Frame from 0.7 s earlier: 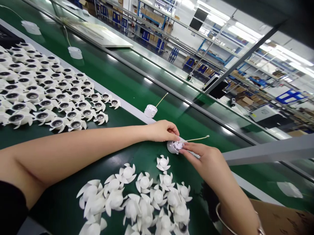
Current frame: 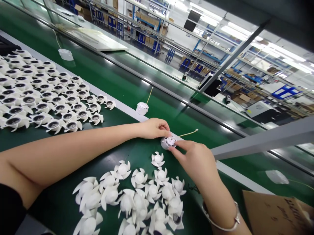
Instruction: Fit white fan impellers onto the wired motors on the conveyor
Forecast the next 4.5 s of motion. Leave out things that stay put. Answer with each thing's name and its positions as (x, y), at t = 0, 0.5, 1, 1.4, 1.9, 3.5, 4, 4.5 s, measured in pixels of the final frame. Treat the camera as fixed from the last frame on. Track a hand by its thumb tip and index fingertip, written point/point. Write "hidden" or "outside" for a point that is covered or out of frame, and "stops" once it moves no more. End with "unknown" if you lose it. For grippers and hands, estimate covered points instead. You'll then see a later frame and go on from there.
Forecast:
white fan impeller: (158, 159) (160, 159) (165, 149) (168, 148) (170, 150) stops
white wired motor: (168, 142) (180, 126) stops
white wired motor: (277, 177) (277, 177) (277, 177) (277, 177) (277, 177) hidden (281, 153) (245, 152)
left hand: (173, 136)/(168, 133) (156, 161)/(164, 158) (159, 150)/(166, 149) (163, 154)/(167, 153) (165, 156)/(176, 146) (165, 157)/(176, 143) (165, 157)/(176, 143) (169, 155)/(178, 136)
right hand: (175, 146)/(175, 144) (203, 187)/(205, 188) (198, 183)/(193, 185) (194, 181)/(192, 181) (177, 153)/(177, 156) (232, 152)/(252, 156) (250, 149)/(253, 144) unknown

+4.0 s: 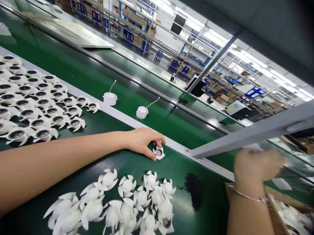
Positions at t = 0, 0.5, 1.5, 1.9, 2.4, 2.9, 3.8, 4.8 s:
white fan impeller: (151, 180) (151, 180) (151, 180) (151, 180) (151, 180) (151, 180) (154, 177) (158, 152)
white wired motor: (254, 148) (231, 149) (153, 153) (154, 151) (162, 140) (146, 113) stops
left hand: (154, 161)/(165, 145) (158, 159)/(167, 138) (162, 156)/(165, 142) (166, 151)/(166, 148) (166, 147)/(154, 147) (155, 178)/(161, 165) (152, 179)/(156, 172) (157, 161)/(156, 149)

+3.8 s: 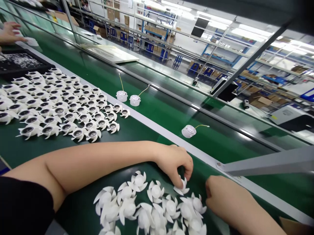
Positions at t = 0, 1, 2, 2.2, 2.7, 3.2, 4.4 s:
white fan impeller: (182, 187) (185, 160) stops
white wired motor: outside outside outside outside outside (312, 184) hidden
left hand: (181, 189)/(185, 182) (184, 170)/(183, 157) (184, 169)/(188, 158) (184, 170)/(187, 158) (183, 169)/(187, 158) (183, 168)/(186, 157) (181, 170)/(185, 157)
right hand: (219, 198)/(214, 201) (191, 164)/(194, 169) (197, 171)/(192, 172) (201, 164)/(195, 169) (274, 179)/(278, 186) (262, 166)/(280, 172) (258, 163)/(272, 164)

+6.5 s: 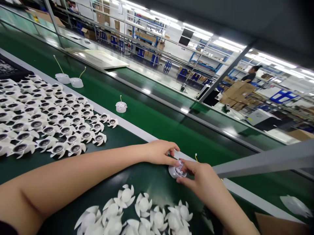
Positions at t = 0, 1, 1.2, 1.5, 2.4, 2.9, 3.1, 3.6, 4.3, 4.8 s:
white fan impeller: (143, 205) (143, 205) (143, 205) (143, 205) (155, 189) (162, 182) (171, 171) (177, 174) (175, 171) (175, 174)
white wired motor: (177, 169) (174, 167) (173, 168) (177, 160) (157, 128) stops
left hand: (179, 167)/(179, 153) (179, 169)/(176, 156) (180, 171)/(176, 159) (174, 175)/(171, 161) (161, 197)/(164, 185) (161, 188)/(167, 186) (170, 177)/(174, 174) (174, 190)/(170, 180) (174, 182)/(180, 165) (172, 180)/(178, 170)
right hand: (181, 179)/(182, 177) (180, 180)/(182, 178) (182, 181)/(183, 180) (186, 170)/(182, 162) (213, 216)/(210, 223) (206, 212)/(199, 208) (208, 209)/(204, 207) (214, 213)/(212, 214) (204, 204)/(198, 202) (182, 174)/(183, 183)

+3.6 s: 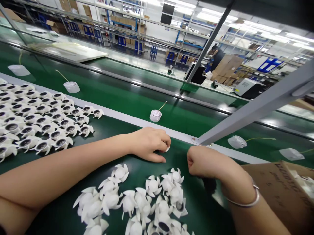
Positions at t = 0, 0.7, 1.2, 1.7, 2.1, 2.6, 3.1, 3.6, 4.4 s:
white wired motor: (237, 142) (237, 142) (237, 142) (237, 142) (237, 142) (237, 142) (202, 130) (174, 143) (155, 143)
left hand: (164, 161)/(160, 154) (163, 153)/(168, 139) (162, 153)/(167, 144) (161, 153)/(167, 144) (161, 153)/(167, 144) (163, 152)/(170, 148) (163, 151)/(168, 147) (165, 133)/(166, 133) (168, 142)/(163, 140)
right hand: (201, 171)/(199, 172) (193, 167)/(188, 167) (170, 146)/(172, 153) (169, 147)/(170, 153) (168, 146)/(174, 147) unknown

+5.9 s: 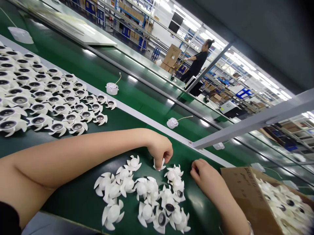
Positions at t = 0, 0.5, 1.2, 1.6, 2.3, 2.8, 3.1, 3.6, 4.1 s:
white fan impeller: (159, 164) (171, 152) (174, 155) (174, 154) (173, 156) (174, 153) (173, 153) hidden hidden
white wired motor: (218, 146) (218, 146) (218, 146) (218, 146) (200, 148) (188, 150) (182, 151) (176, 149) (175, 149)
left hand: (157, 168)/(163, 163) (170, 160)/(178, 156) (170, 158)/(177, 152) (170, 159)/(176, 151) (168, 159)/(176, 152) (170, 156)/(178, 149) (181, 150)/(183, 139) (180, 147)/(177, 141) (177, 146)/(172, 140)
right hand: (194, 167)/(195, 171) (190, 158)/(188, 161) (177, 155)/(177, 158) (177, 158)/(174, 160) unknown

